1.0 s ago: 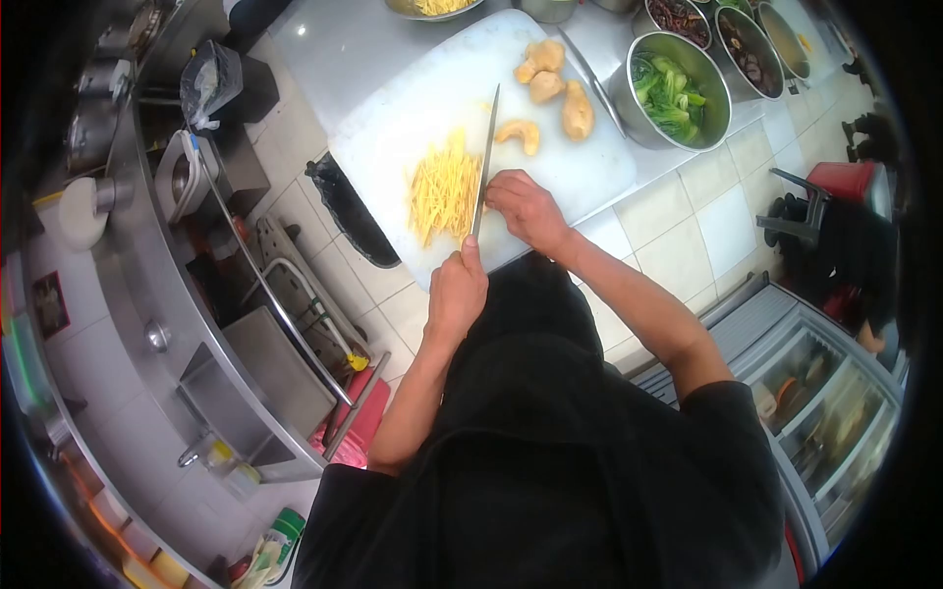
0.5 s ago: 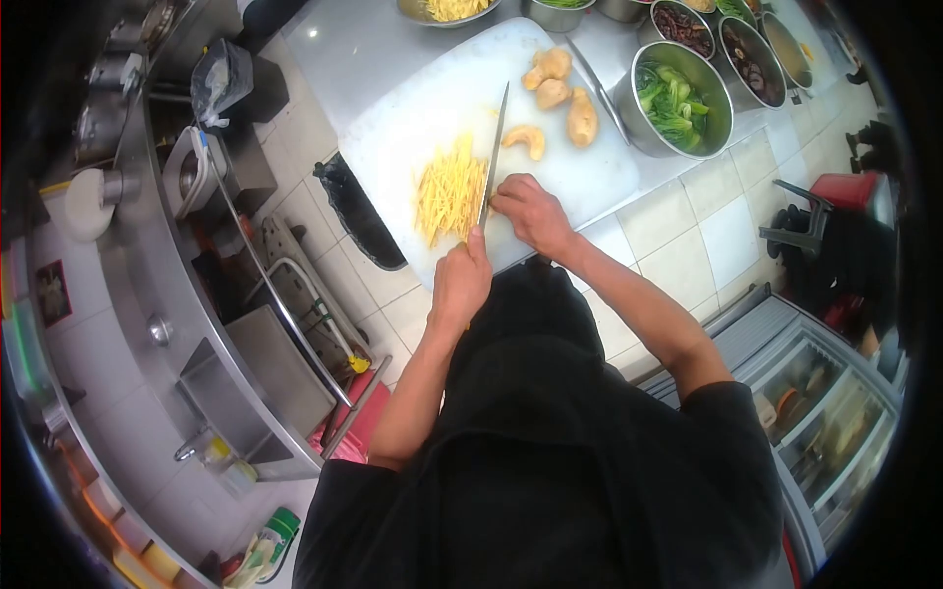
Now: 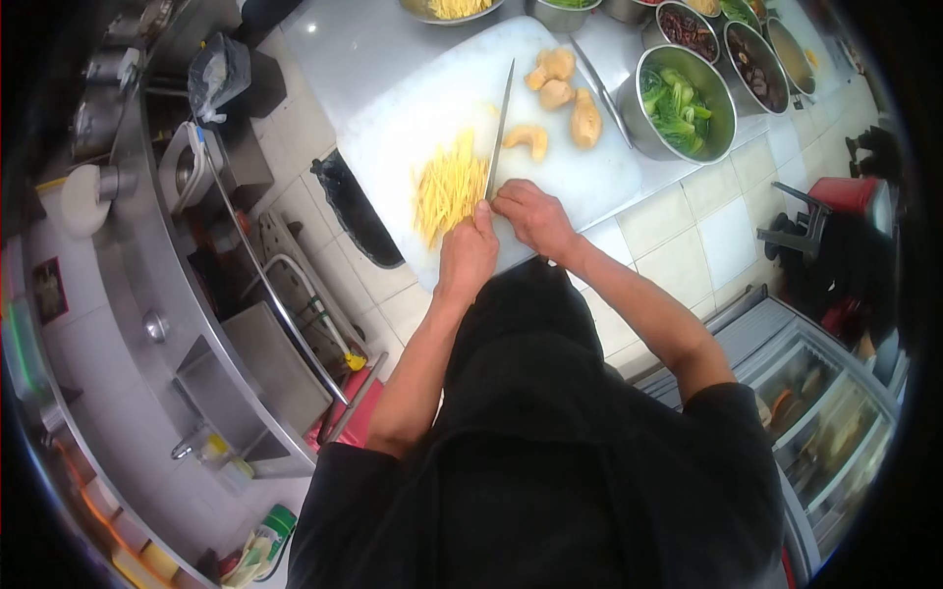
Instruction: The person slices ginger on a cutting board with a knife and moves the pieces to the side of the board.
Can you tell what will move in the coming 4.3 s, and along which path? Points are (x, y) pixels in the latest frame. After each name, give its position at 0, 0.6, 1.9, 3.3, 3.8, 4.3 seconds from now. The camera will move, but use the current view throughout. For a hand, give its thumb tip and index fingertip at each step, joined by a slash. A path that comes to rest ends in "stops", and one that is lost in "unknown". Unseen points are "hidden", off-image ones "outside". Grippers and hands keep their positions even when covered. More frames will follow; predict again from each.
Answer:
kitchen knife with orange handle: (498, 144) (495, 170) (501, 152) (401, 168) (399, 177) (440, 159)
pile of julienned ginger: (449, 190) (449, 190) (449, 190) (449, 190) (443, 200) (411, 209)
left hand: (483, 204)/(484, 233) (479, 235)/(478, 265) (488, 215)/(487, 244) (383, 227)/(412, 266) (379, 234)/(393, 266) (428, 245)/(415, 240)
right hand: (510, 211)/(496, 204) (510, 211)/(499, 206) (509, 210)/(501, 206) (498, 114)/(481, 103) (469, 186)/(463, 180) (426, 218)/(436, 203)

